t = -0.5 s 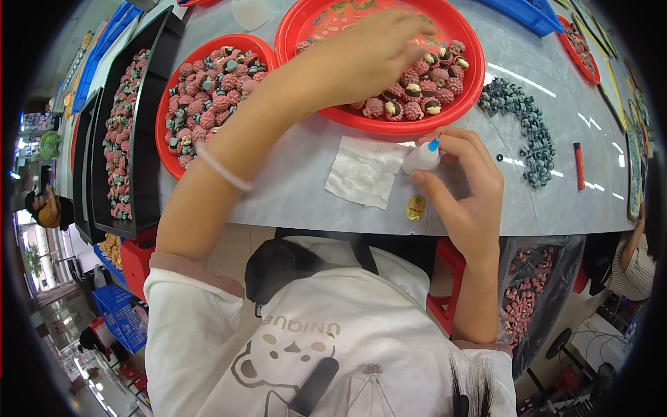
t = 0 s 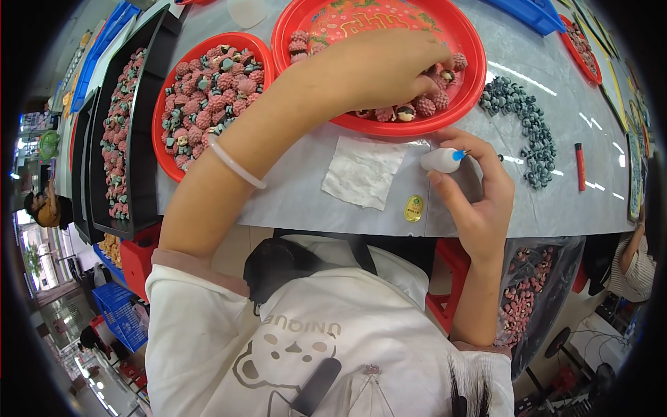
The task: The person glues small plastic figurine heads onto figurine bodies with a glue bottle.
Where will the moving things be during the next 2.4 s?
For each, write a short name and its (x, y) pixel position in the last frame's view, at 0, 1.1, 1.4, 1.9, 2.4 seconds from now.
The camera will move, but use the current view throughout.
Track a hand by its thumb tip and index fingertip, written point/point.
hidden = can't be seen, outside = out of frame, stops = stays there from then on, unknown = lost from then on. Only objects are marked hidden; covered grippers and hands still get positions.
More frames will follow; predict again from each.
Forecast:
bunch of pink berry-shaped figurine heads: (417, 101) (388, 104) (386, 102) (394, 96) (395, 96)
left hand: (433, 87)/(445, 69) (356, 92)/(359, 70) (364, 92)/(363, 66) (389, 83)/(385, 53) (391, 80)/(375, 62)

